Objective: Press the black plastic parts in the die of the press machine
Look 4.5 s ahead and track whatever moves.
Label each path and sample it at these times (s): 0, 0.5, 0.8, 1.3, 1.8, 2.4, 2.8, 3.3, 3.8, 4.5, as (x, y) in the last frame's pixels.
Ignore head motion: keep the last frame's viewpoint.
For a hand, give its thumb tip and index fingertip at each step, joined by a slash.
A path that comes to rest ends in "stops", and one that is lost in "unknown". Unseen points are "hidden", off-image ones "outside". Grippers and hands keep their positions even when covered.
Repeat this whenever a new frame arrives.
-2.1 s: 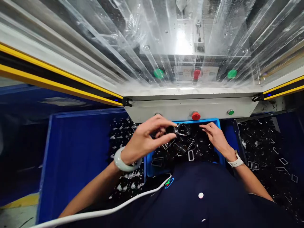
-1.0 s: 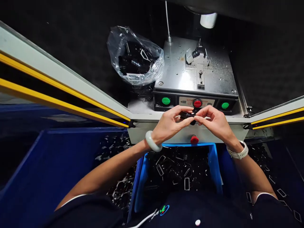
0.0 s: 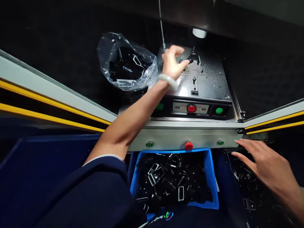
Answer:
black plastic housing: hidden hidden hidden hidden (174, 157) (181, 148) (180, 133) (180, 62) (193, 57) (189, 62)
left hand: (186, 65)/(182, 55) (152, 145)/(152, 136) (151, 143)/(153, 134) (181, 169)/(186, 175) (174, 149)/(169, 146) (178, 143)/(182, 140) (187, 135)/(186, 128) (180, 53)/(177, 58) (191, 64)/(188, 54) (149, 143)/(151, 135)
right hand: (236, 154)/(234, 141) (222, 143)/(220, 140) (222, 142)/(218, 140) (196, 162)/(192, 162) (200, 161)/(197, 163) (190, 147)/(189, 148) (187, 131)/(189, 132) unknown

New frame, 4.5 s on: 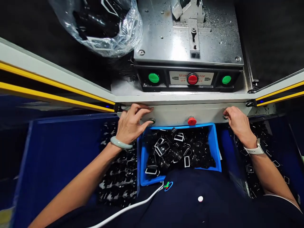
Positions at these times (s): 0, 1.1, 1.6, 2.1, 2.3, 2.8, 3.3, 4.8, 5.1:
black plastic housing: (184, 3) (184, 3) (184, 3) (184, 3) (184, 3) outside hidden hidden hidden
black plastic housing: hidden (177, 127) (181, 119) (185, 116) (184, 103) outside outside hidden hidden
black plastic housing: hidden hidden hidden hidden hidden hidden hidden (150, 135) (164, 127)
small black plastic insert: hidden hidden (196, 123) (190, 119) (190, 107) hidden hidden hidden hidden
left hand: (151, 120)/(152, 112) (177, 119)/(176, 124) (177, 116)/(182, 115) (182, 115)/(186, 112) (183, 105)/(185, 101) outside outside (148, 133)/(153, 129) (159, 127)/(160, 122)
right hand: (231, 115)/(224, 115) (199, 137)/(199, 138) (200, 123)/(199, 121) (191, 118)/(194, 117) (190, 108)/(192, 109) outside (245, 129)/(244, 113) (205, 135)/(200, 131) (197, 136)/(204, 138)

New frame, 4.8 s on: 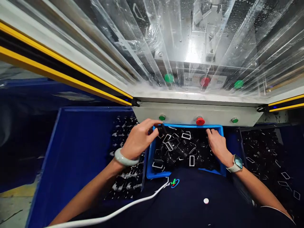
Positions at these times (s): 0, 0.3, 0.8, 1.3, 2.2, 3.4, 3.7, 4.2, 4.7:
black plastic housing: hidden hidden hidden (208, 3) outside hidden hidden hidden hidden
black plastic housing: (161, 130) (176, 124) (184, 122) (187, 118) (188, 9) (206, 7) hidden hidden hidden
small black plastic insert: hidden (207, 133) (202, 122) (200, 118) hidden hidden hidden hidden hidden
left hand: (159, 129)/(164, 125) (172, 123)/(172, 119) (181, 121)/(181, 119) (183, 120)/(184, 117) (188, 1)/(184, 5) (162, 115)/(162, 107) (171, 126)/(169, 126) (169, 141)/(176, 136) (172, 133)/(176, 127)
right hand: (211, 137)/(207, 133) (205, 136)/(212, 139) (205, 121)/(203, 120) (203, 120)/(206, 120) outside (238, 119)/(233, 119) (234, 122)/(232, 118) (207, 142)/(206, 144) (205, 144)/(204, 141)

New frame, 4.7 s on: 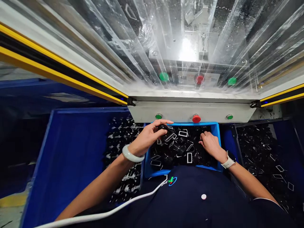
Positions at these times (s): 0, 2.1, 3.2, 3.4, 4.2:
black plastic housing: (162, 130) outside hidden hidden hidden
left hand: (168, 130)/(172, 124) (191, 16)/outside (169, 139)/(171, 134) (163, 139)/(170, 134) (182, 120)/(188, 119)
right hand: (202, 141)/(202, 139) (236, 121)/(238, 111) (216, 128)/(213, 126) (206, 136)/(201, 136) (200, 124)/(198, 124)

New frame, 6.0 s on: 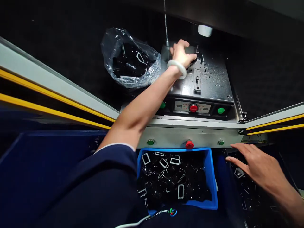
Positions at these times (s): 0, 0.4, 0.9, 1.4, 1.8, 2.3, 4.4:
black plastic housing: (197, 57) (192, 62) hidden hidden hidden hidden hidden
black plastic housing: hidden hidden hidden hidden (157, 159) (169, 157) hidden
left hand: (192, 60)/(186, 52) (155, 140)/(154, 133) (151, 147)/(148, 143) (155, 164)/(154, 161) (151, 157)/(154, 154) (165, 148)/(168, 152) unknown
right hand: (228, 155)/(230, 146) (223, 144)/(219, 142) (222, 143)/(219, 141) (198, 163)/(191, 160) (195, 162)/(192, 161) (190, 162)/(188, 156) (234, 153)/(237, 140)

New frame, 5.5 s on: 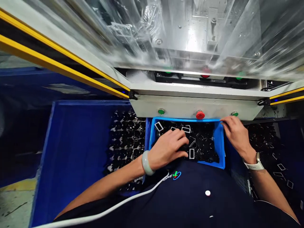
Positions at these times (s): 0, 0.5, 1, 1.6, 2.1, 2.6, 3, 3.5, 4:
black plastic housing: hidden (176, 143) (172, 129) (190, 120) (190, 2) hidden hidden hidden hidden
left hand: (187, 149)/(184, 142) (182, 148)/(180, 141) (168, 132)/(168, 125) (189, 123)/(191, 115) outside unknown
right hand: (223, 124)/(220, 121) (210, 135)/(205, 132) (209, 130)/(207, 129) (195, 118)/(197, 118) outside (244, 121)/(246, 110) (236, 116)/(232, 114) (215, 132)/(210, 131) (207, 134)/(205, 132)

